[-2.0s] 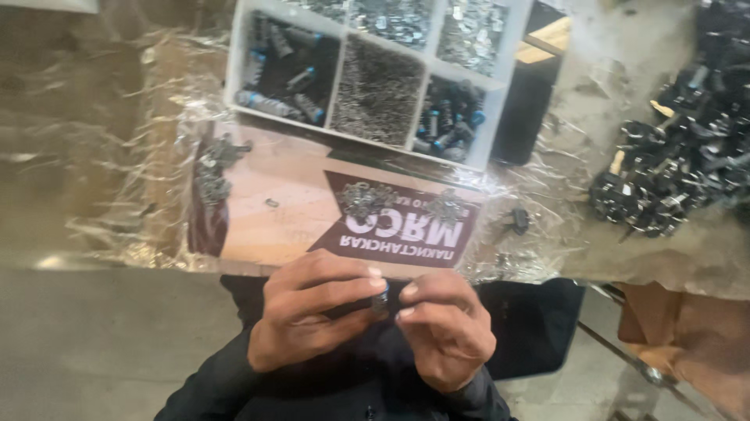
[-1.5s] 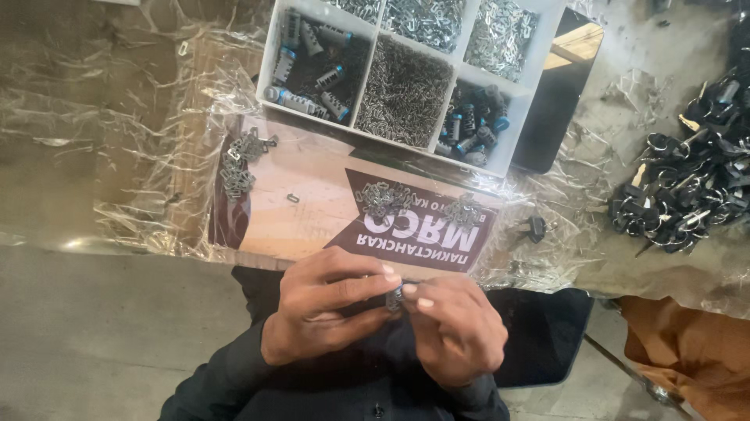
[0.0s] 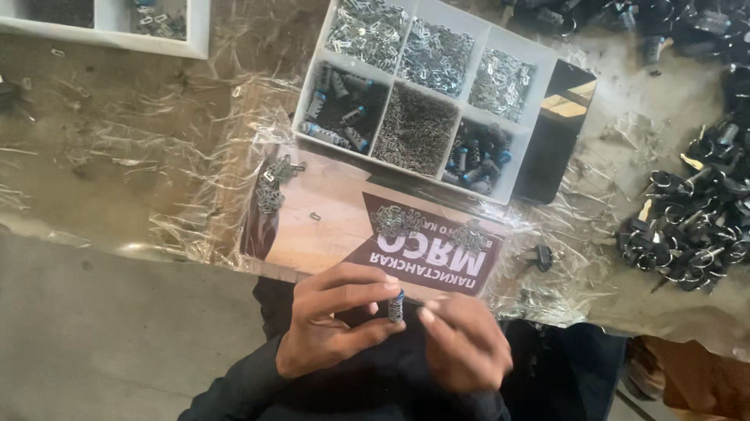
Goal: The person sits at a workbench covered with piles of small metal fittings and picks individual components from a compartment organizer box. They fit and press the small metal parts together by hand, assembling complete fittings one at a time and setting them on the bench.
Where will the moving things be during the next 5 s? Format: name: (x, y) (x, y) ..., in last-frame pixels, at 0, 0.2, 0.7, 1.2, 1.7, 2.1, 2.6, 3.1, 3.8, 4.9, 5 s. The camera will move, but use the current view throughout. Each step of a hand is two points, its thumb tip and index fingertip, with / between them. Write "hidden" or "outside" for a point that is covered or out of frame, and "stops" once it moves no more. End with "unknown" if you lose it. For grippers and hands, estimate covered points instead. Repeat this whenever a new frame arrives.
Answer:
grey lock cylinder with blue end: (396, 306) (401, 313) (410, 316) (409, 317) (415, 324) (415, 322) (418, 327) (433, 307) (423, 281) stops
black-headed key: (540, 257) (540, 257) (540, 257) (540, 257) (540, 257) (540, 257) (540, 257) (540, 257) (534, 242) (465, 284) (468, 283)
left hand: (394, 326)/(392, 289) (399, 328)/(395, 294) (405, 331)/(408, 303) (405, 334)/(408, 301) (412, 340)/(415, 307) (412, 341)/(414, 305) (414, 342)/(421, 309) (417, 311)/(433, 295) (412, 286)/(424, 273) (415, 293)/(426, 277) (418, 293)/(427, 278)
right hand: (419, 317)/(427, 318) (423, 320)/(438, 323) (413, 331)/(424, 320) (414, 294)/(455, 257) (444, 329)/(453, 318) (422, 330)/(438, 326) (425, 334)/(437, 308) (542, 273)/(560, 258) (530, 253)/(548, 237) (466, 287)/(474, 273) (468, 290)/(476, 276)

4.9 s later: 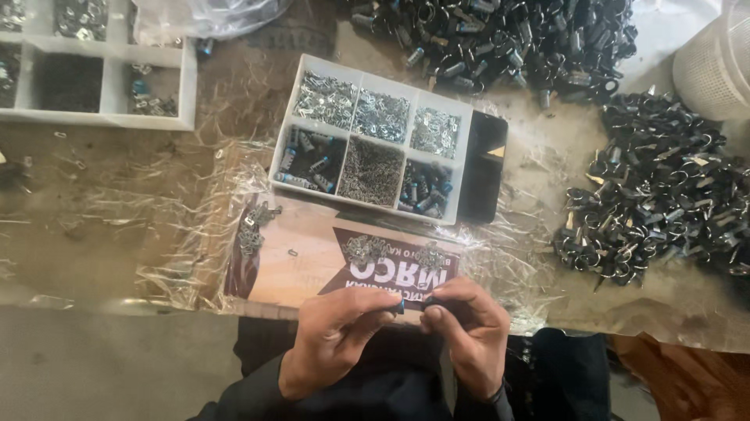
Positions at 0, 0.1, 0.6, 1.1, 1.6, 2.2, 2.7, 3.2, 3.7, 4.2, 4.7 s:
grey lock cylinder with blue end: (394, 308) (393, 307) (391, 299) (380, 298) hidden hidden hidden hidden hidden hidden hidden
black-headed key: (431, 306) (434, 304) (432, 298) (412, 298) hidden hidden hidden hidden hidden hidden hidden
grey lock cylinder with blue end: hidden hidden hidden hidden hidden hidden hidden hidden (392, 219) (360, 168) (367, 173)
left hand: (386, 316)/(393, 298) (388, 316)/(393, 298) (380, 308)/(388, 290) (372, 310)/(366, 288) (319, 280)/(304, 255) (283, 222)/(241, 181) (307, 173)/(316, 165) (326, 174)/(333, 160) (388, 236)/(394, 200) (361, 193)/(360, 148) (372, 187)/(362, 153)
right hand: (432, 309)/(437, 295) (435, 312)/(439, 297) (432, 307)/(435, 296) (399, 308)/(404, 291) (518, 152)/(520, 123) (496, 252)/(490, 225) (465, 239)/(453, 221) (414, 226)/(419, 206) (394, 230)/(397, 203) (377, 175)/(379, 160) (381, 179)/(378, 172)

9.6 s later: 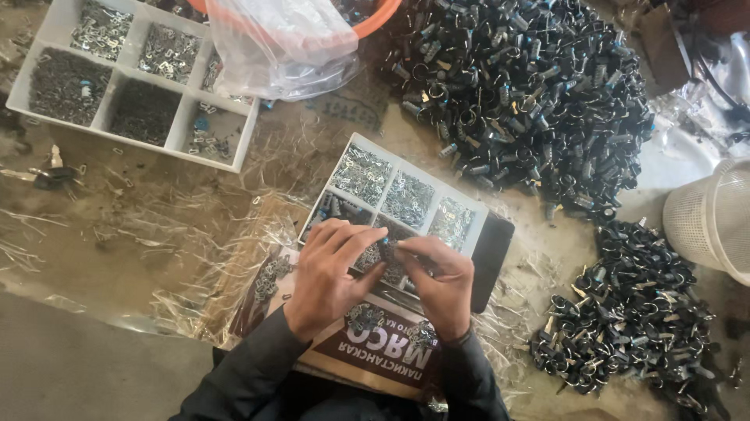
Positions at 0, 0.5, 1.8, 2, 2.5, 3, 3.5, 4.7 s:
left hand: (382, 264)/(381, 232) (383, 264)/(383, 237) (379, 269)/(393, 244) (381, 269)/(393, 243) (385, 269)/(392, 244) (384, 269)/(392, 243) (382, 265)/(385, 238) (376, 271)/(377, 250)
right hand: (401, 251)/(402, 241) (397, 255)/(400, 250) (396, 263)/(394, 256) (396, 261)/(395, 255) (403, 259)/(400, 256) (397, 261)/(396, 254) (398, 242)/(399, 232) (441, 276)/(450, 266)

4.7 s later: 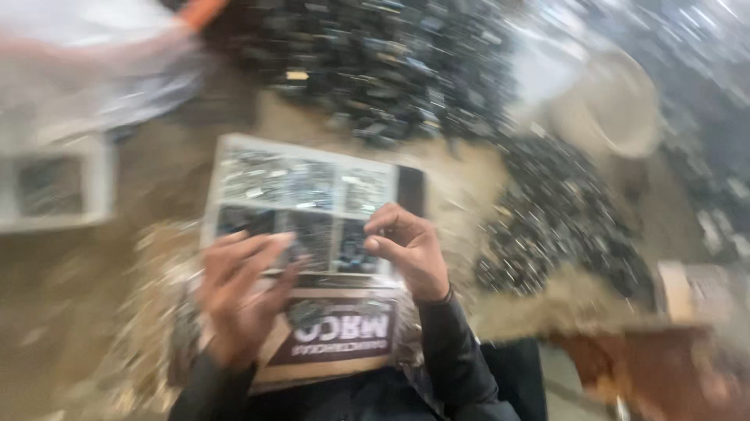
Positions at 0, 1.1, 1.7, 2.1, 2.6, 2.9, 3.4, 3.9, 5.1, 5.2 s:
grey lock cylinder with blue end: (293, 250) (282, 250) (275, 245) (293, 320) (381, 373) (381, 374) (246, 361) (289, 373) (320, 378) (321, 377)
black-headed keys on a ring: hidden (455, 257) (495, 309) (433, 289) (433, 287) (441, 297) stops
left hand: (296, 263)/(286, 242) (289, 259)/(272, 241) (283, 252)/(263, 234) (308, 319)/(290, 317) (377, 376)/(380, 359) (377, 378)/(380, 359) (278, 366)/(245, 347) (295, 383)/(275, 363) (327, 388)/(314, 363) (328, 387)/(314, 363)
right hand: (367, 243)/(372, 230) (463, 270)/(465, 261) (494, 304)/(500, 297) (440, 294)/(440, 284) (438, 290)/(436, 282) (450, 309)/(450, 300) (330, 371)/(336, 347) (306, 372)/(336, 311) (319, 380)/(345, 316) (320, 382)/(345, 320)

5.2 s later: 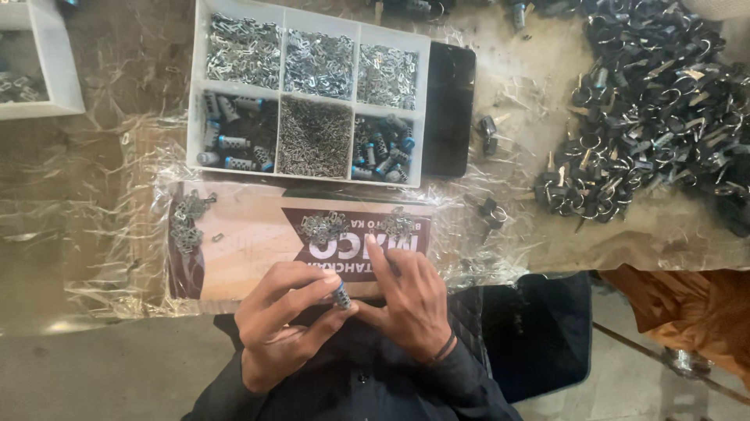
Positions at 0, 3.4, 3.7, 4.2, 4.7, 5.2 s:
grey lock cylinder with blue end: (341, 296) (345, 295) (350, 301) (353, 302) (358, 310) (349, 303)
left hand: (350, 307)/(331, 279) (352, 306)/(338, 279) (358, 313)/(344, 282) (359, 314)/(351, 282) (358, 322)/(353, 291) (352, 320)/(346, 288)

